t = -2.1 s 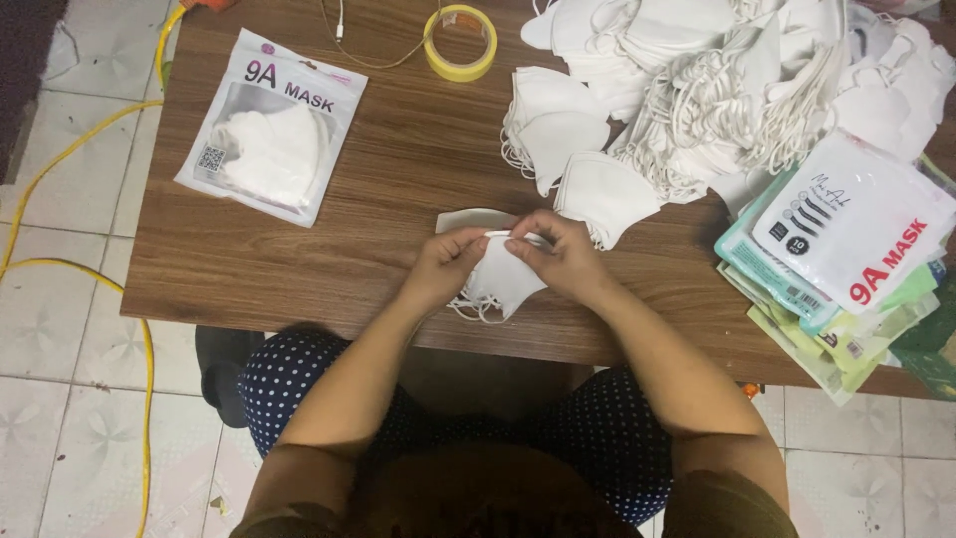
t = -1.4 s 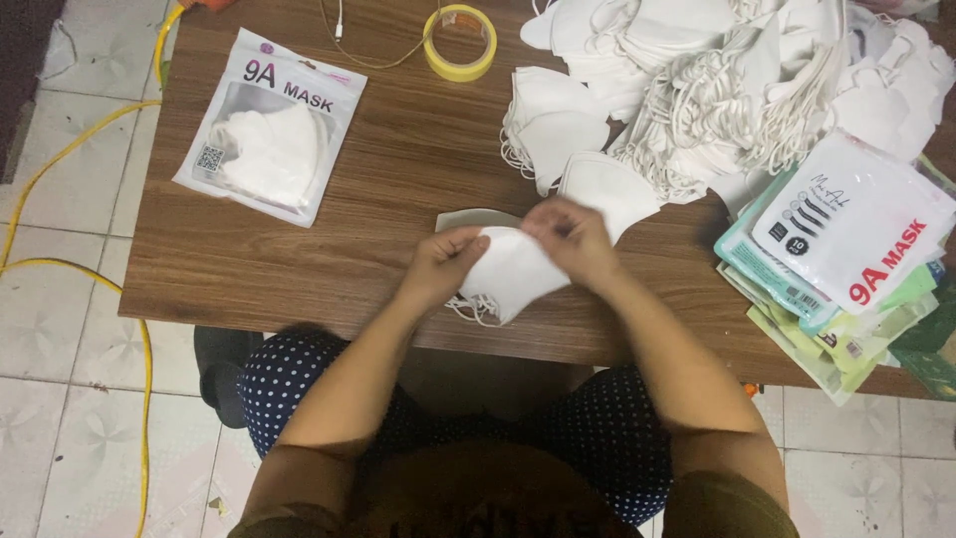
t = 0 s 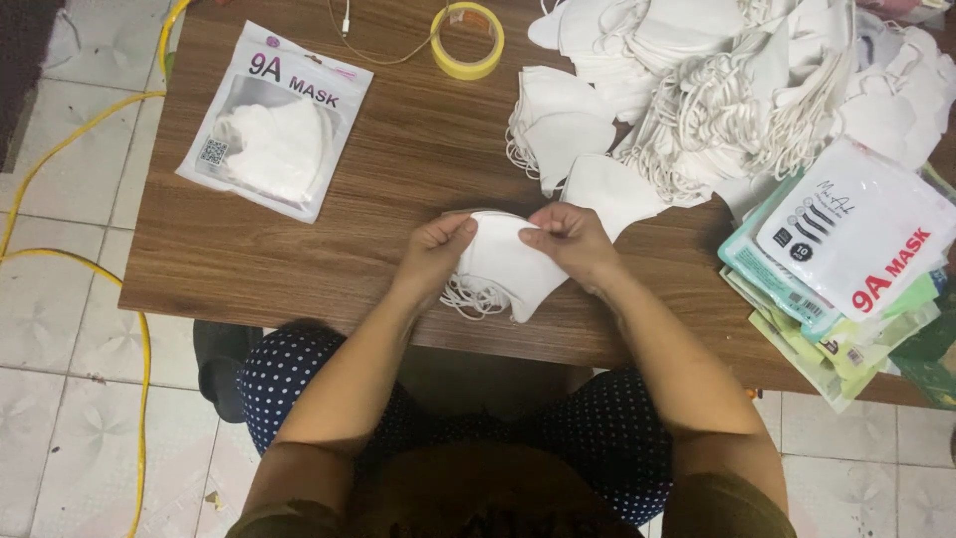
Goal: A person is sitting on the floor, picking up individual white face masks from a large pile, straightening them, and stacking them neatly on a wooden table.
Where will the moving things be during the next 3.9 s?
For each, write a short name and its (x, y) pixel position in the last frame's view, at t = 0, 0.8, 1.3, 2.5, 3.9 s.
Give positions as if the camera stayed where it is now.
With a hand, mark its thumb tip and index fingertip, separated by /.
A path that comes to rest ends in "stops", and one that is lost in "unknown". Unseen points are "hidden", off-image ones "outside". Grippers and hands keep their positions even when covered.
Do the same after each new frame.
white face mask: (614, 193) (598, 187) (593, 197) (505, 257) hidden
white face mask: hidden hidden hidden (609, 194) (571, 245)
right hand: (521, 236)/(530, 230) (583, 193)/(586, 186) (609, 200)/(622, 167) (525, 233)/(529, 227) (582, 205)/(585, 192)

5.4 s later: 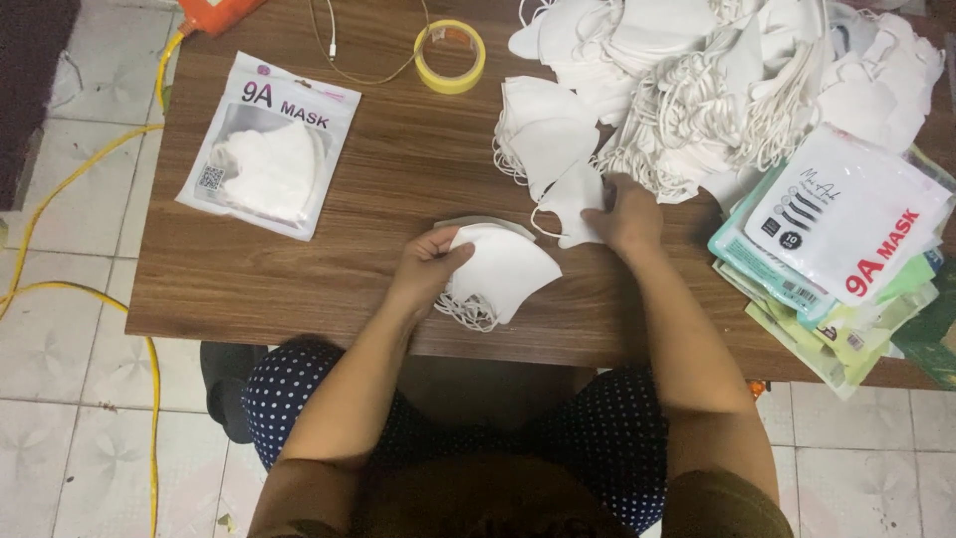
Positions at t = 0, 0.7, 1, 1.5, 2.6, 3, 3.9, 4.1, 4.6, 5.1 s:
stack of white face masks: (496, 273) (499, 267) (495, 273) (496, 270) (379, 213) (482, 246) (501, 261) stops
small stack of white face masks: (496, 223) hidden hidden hidden (471, 249) (583, 183) (585, 174) stops
white face mask: (577, 203) (603, 186) (516, 266) (503, 264) hidden hidden hidden hidden hidden hidden
left hand: (473, 249)/(472, 232) (473, 242)/(473, 226) (475, 241)/(475, 225) (470, 232)/(478, 224) (338, 194)/(337, 165) (443, 220)/(441, 200) (473, 232)/(479, 218) (471, 232)/(479, 217) (472, 233)/(478, 215) (479, 232)/(483, 216)
right hand: (589, 214)/(609, 184) (616, 187)/(620, 177) (529, 243)/(526, 237) (517, 244)/(520, 247) (491, 252)/(507, 219) (616, 180)/(622, 135) (523, 232)/(529, 227) (514, 234)/(523, 230) stops

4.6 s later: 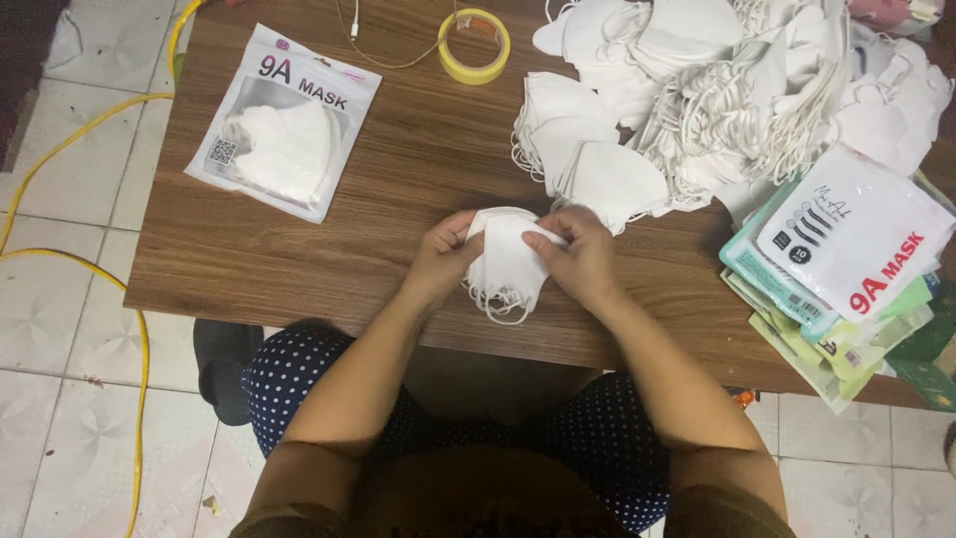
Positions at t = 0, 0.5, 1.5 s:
right hand: (528, 235)/(540, 230) (526, 237)/(539, 231) (626, 199)/(642, 163)

